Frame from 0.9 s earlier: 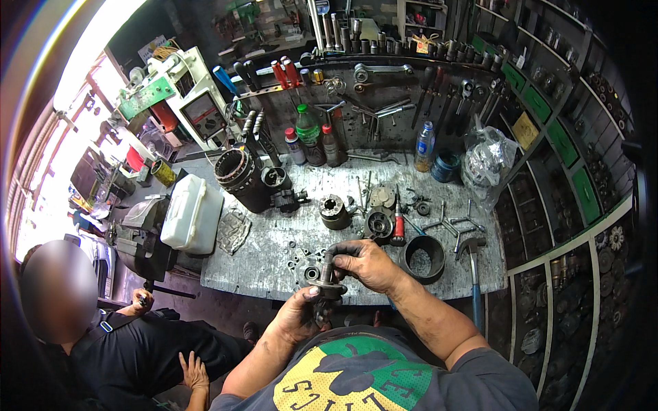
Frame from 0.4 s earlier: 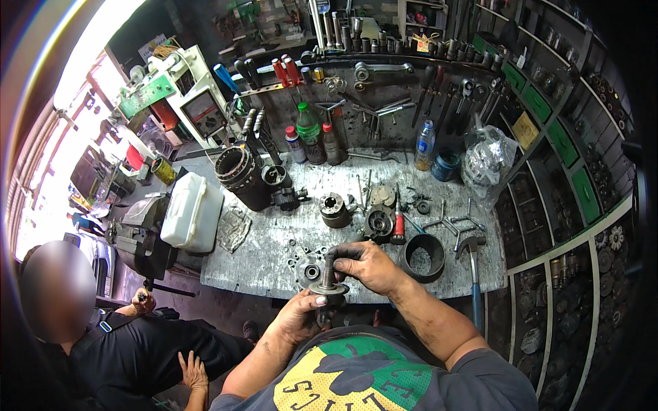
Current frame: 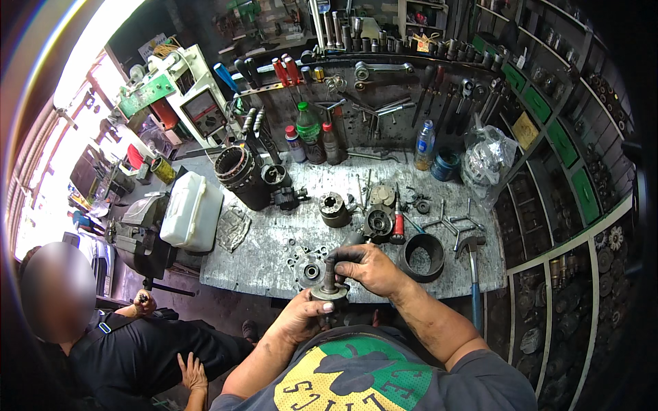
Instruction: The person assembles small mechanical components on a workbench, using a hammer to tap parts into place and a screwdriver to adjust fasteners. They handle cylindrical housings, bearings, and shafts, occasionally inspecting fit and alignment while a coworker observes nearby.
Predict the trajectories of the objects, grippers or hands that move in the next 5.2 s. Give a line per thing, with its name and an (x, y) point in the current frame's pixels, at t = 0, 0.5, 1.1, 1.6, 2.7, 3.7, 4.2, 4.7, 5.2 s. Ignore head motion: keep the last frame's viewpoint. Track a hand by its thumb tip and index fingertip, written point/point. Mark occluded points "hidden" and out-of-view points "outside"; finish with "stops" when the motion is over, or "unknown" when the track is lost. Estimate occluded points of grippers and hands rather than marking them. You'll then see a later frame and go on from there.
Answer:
flanged metal drive shaft: (329, 290) (332, 291) (319, 287) (326, 291) (316, 234) stops
left hand: (328, 307)/(341, 290) (343, 311)/(342, 290) (326, 299)/(316, 268) (330, 303)/(326, 273) (308, 248)/(310, 222) (355, 289)/(334, 258) (369, 288)/(353, 269) (436, 316)/(412, 297) (452, 291)/(434, 272)
right hand: (334, 269)/(325, 263) (337, 275)/(327, 267) (337, 291)/(339, 275) (341, 290)/(350, 286) (390, 297)/(397, 292) (463, 316)/(468, 303) (457, 323)/(477, 304) (466, 318)/(462, 298) (506, 281)/(505, 275)

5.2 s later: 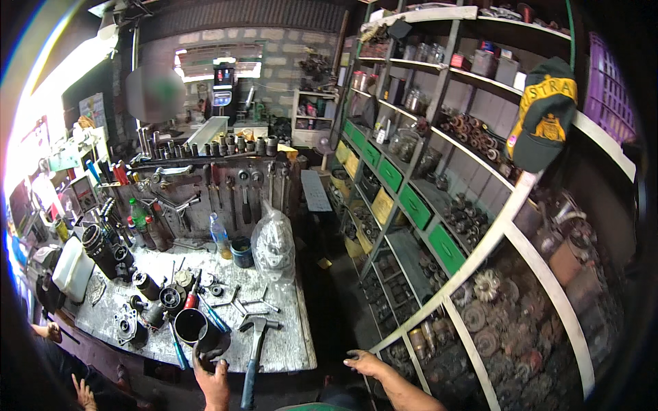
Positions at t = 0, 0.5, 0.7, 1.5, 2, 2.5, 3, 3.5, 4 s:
flanged metal drive shaft: (137, 303) (137, 303) (137, 303) (116, 310) (104, 314) (206, 256) (318, 198) (305, 198) (281, 189)
left hand: (223, 362)/(202, 341) (233, 368)/(207, 359) (196, 373)/(170, 364) (139, 321)/(134, 320) (110, 319)/(97, 309) (260, 240)/(245, 233) (329, 200)/(320, 189) (310, 195)/(298, 192) (288, 187)/(278, 185)
right hand: (341, 361)/(346, 355) (366, 332)/(372, 325) (366, 337)/(377, 331) (346, 292)/(350, 286) (343, 282)/(351, 280) (334, 270)/(335, 267) (342, 240)/(344, 239) (350, 209)/(351, 207) (332, 195)/(337, 195)

